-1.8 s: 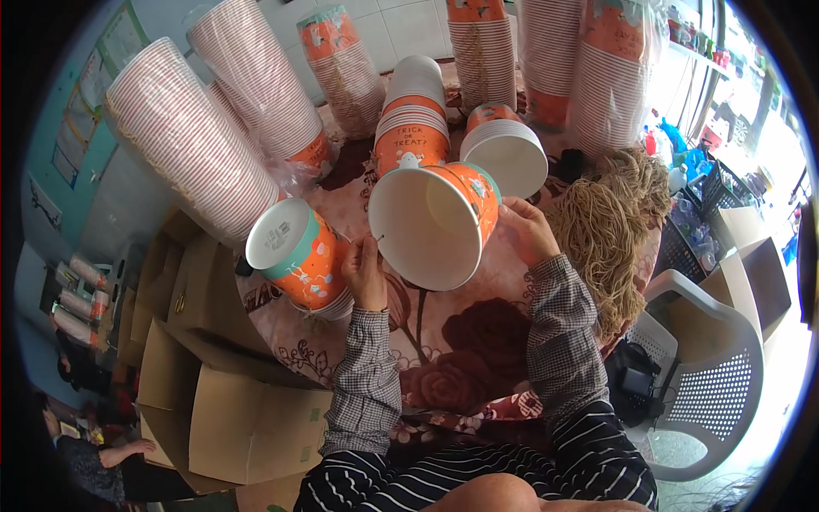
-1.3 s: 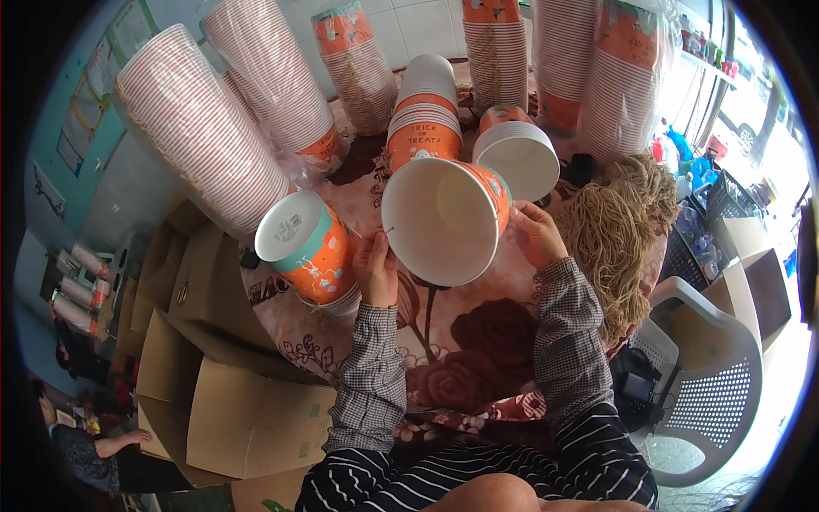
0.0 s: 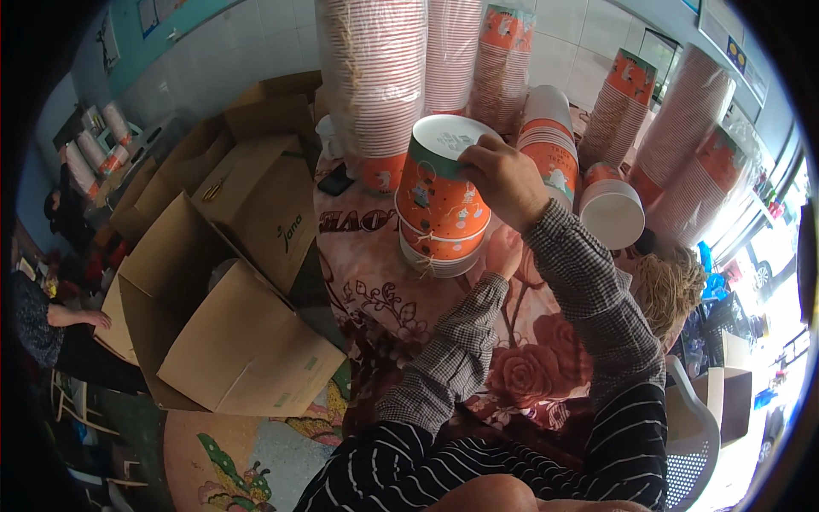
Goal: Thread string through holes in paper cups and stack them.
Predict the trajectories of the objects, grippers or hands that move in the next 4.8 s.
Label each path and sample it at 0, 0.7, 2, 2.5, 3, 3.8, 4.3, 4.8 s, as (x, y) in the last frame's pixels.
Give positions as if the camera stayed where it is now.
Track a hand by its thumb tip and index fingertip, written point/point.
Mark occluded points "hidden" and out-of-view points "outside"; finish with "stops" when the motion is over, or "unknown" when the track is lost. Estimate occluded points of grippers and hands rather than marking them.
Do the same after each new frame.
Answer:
orange paper cup with teal band: (448, 179) (446, 200) (455, 196) stops
orange paper cup with teal band: (612, 214) (612, 214) (612, 214) (612, 214) (608, 217) (606, 223) (608, 238) (564, 272)
left hand: (522, 231)/(516, 225) (509, 237)/(506, 232) (547, 260)/(544, 257) (537, 262)/(535, 259) (539, 273)/(539, 269) (541, 269)/(539, 267) (542, 262)/(540, 257) (514, 284)/(511, 270)
right hand: (466, 172)/(467, 162) (458, 199)/(461, 189) (626, 252)/(632, 252) (615, 241)/(620, 248) (616, 249)/(620, 253) (615, 246)/(616, 239) (612, 271)/(608, 267) (603, 335)/(606, 325)

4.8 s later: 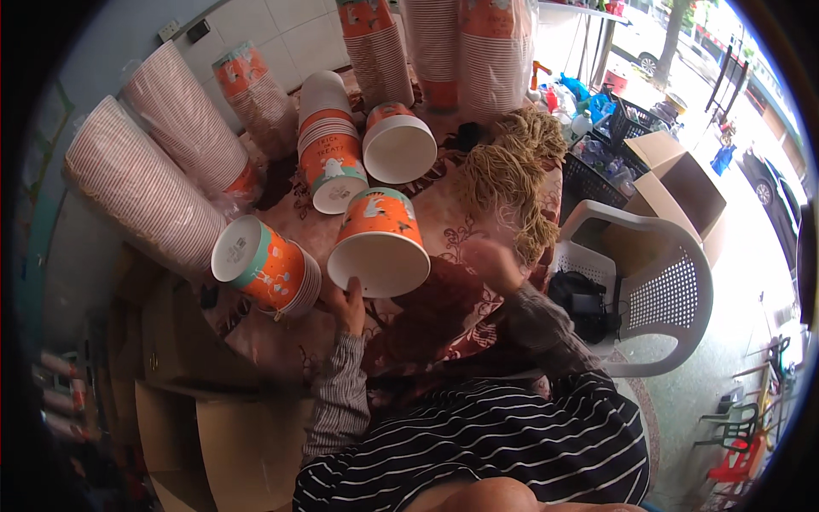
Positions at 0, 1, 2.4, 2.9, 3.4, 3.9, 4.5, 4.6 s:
orange paper cup with teal band: (380, 242) (366, 272) stops
piece of twine: hidden hidden (451, 300) (449, 306) (444, 305) (443, 311) (434, 301) (435, 303)
left hand: (360, 276)/(352, 266) (351, 323)/(351, 317) (399, 340)/(430, 353) (416, 355)/(412, 361) (413, 361)/(406, 357) (411, 360)/(407, 355) (395, 347)/(400, 356) (399, 349)/(399, 355)
right hand: (468, 255)/(466, 245) (475, 235)/(473, 238) (443, 367)/(436, 347) (430, 368)/(422, 354) (425, 360)/(423, 351) (425, 357)/(426, 352) (414, 353)/(414, 347) (416, 355)/(416, 348)

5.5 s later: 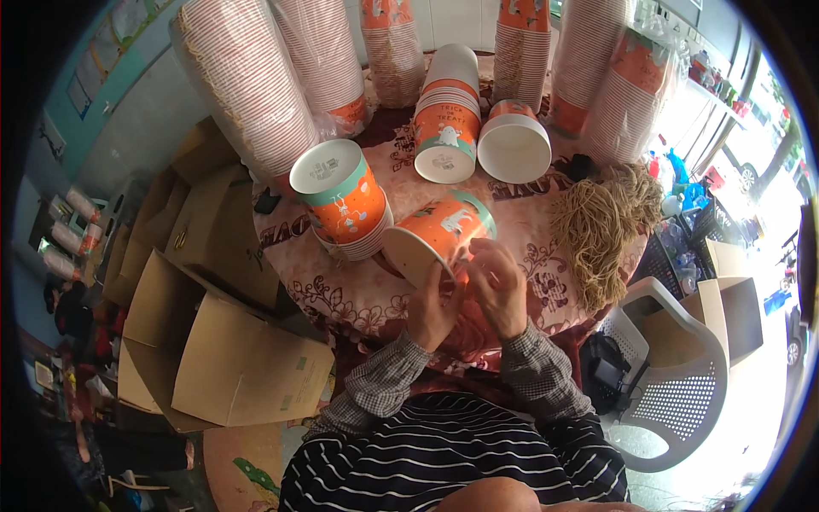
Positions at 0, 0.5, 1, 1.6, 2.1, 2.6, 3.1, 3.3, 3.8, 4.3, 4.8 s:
orange paper cup with teal band: (439, 236) (425, 254) (422, 252) (422, 254) (420, 254) (416, 257) (412, 251) (415, 252) (415, 258) (416, 257) (405, 267)
piece of twine: (496, 288) (496, 278) (492, 276) (496, 279) (490, 285) (478, 279) (450, 295) (439, 286) (445, 281) (437, 299) (434, 285)
left hand: (467, 280)/(453, 262) (430, 315)/(414, 283) (435, 315)/(422, 285) (426, 301)/(433, 296) (429, 305)/(429, 299) (435, 310)/(438, 304) (421, 278)/(422, 273) (422, 279)/(423, 277) (431, 287)/(436, 287) (429, 283)/(434, 285) (413, 286)/(410, 281)
right hand: (474, 267)/(478, 262) (441, 297)/(444, 293) (438, 301)/(442, 294) (444, 299)/(446, 291) (447, 313)/(449, 296) (446, 314)/(444, 292) (452, 319)/(451, 309) (451, 315)/(445, 304) (459, 274)/(458, 265) (450, 307)/(437, 295) (464, 293)/(454, 282)

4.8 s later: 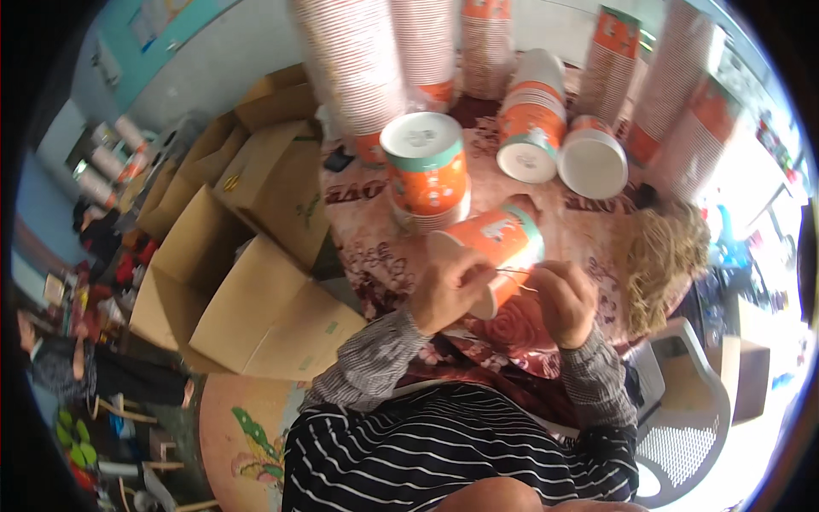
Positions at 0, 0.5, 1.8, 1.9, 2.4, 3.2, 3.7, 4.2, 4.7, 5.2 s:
orange paper cup with teal band: (491, 250) (501, 252) (498, 243) (500, 243) (509, 245) (499, 252) (503, 253) stops
piece of twine: (514, 273) (508, 284) (518, 304) (522, 304) (496, 292) (509, 287) (512, 295) (524, 304) (520, 307) (526, 301)
left hand: (493, 270)/(490, 264) (496, 278)/(507, 278) (494, 284)/(497, 277) (494, 285)/(497, 276) (491, 276)/(499, 280) (499, 284)/(500, 278) (496, 283)/(495, 277) (494, 283)/(493, 281) (506, 295)/(505, 290) (518, 302)/(528, 283)
right hand: (541, 287)/(538, 273) (504, 290)/(510, 282) (508, 292)/(514, 288) (507, 296)/(513, 288) (502, 289)/(504, 280) (519, 293)/(524, 288) (521, 294)/(523, 289) (533, 296)/(534, 294) (539, 295)/(538, 295) (542, 300)/(540, 299)

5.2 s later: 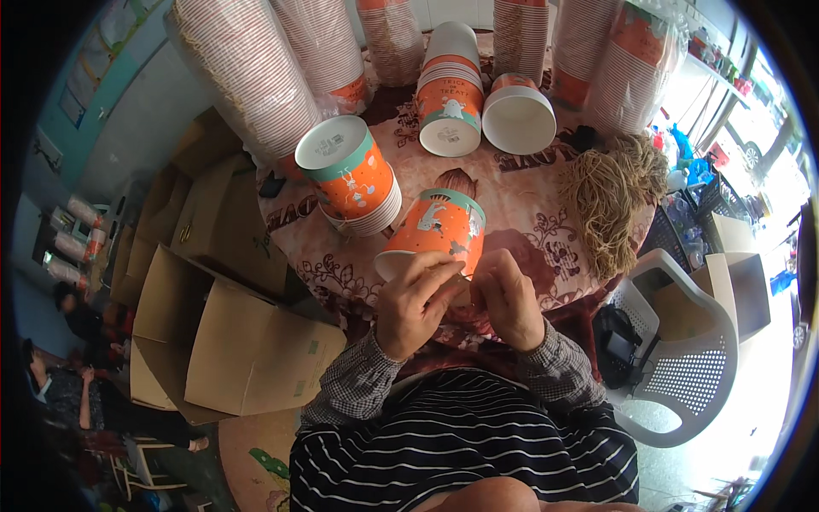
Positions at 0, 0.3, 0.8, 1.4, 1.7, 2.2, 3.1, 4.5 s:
orange paper cup with teal band: (435, 236) (434, 235) (439, 240) (483, 293) (440, 330) (470, 371) (480, 400) (461, 393)
piece of twine: (466, 280) (471, 282) (465, 283) (528, 259) (514, 213) (502, 271) (508, 320) (495, 399)
left hand: (458, 283)/(461, 262) (465, 286)/(467, 275) (447, 280)/(449, 275) (441, 230)/(441, 216) (454, 262)/(458, 253) (495, 332)/(492, 322) (491, 353)/(489, 349) (480, 404)/(494, 407)
right hand: (482, 275)/(481, 274) (483, 281)/(483, 273) (488, 298)/(493, 274) (577, 258)/(573, 248) (553, 189)/(552, 172) (520, 233)/(525, 225) (541, 268)/(547, 262) (516, 406)/(506, 381)

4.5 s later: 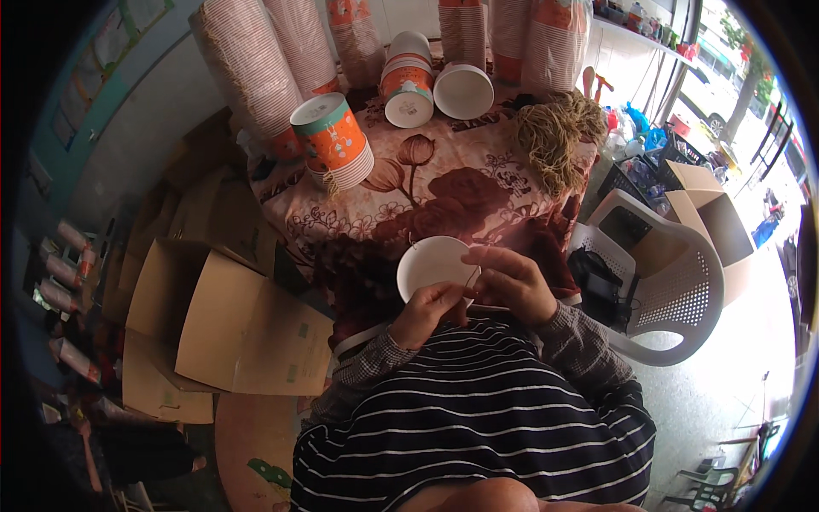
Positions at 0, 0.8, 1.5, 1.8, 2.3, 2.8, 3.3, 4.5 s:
orange paper cup with teal band: (435, 270) (435, 270) (435, 270) (435, 270) (438, 276) (442, 291) (437, 309) (429, 299)
piece of twine: (471, 276) (445, 290) (460, 303) (460, 308) (487, 273) hidden hidden (418, 268)
left hand: (459, 286)/(475, 297) (444, 290)/(448, 303) (460, 298)/(454, 301) (463, 304)/(457, 298) (451, 319)/(449, 313) (431, 287)/(436, 272) (407, 280)/(415, 269) (427, 289)/(425, 284)
right hand: (491, 273)/(477, 253) (468, 300)/(468, 301) (469, 310)/(465, 307) (473, 308)/(472, 305) (506, 265)/(510, 264) (485, 274)/(487, 269) (475, 261)/(472, 261) (457, 298)/(459, 294)

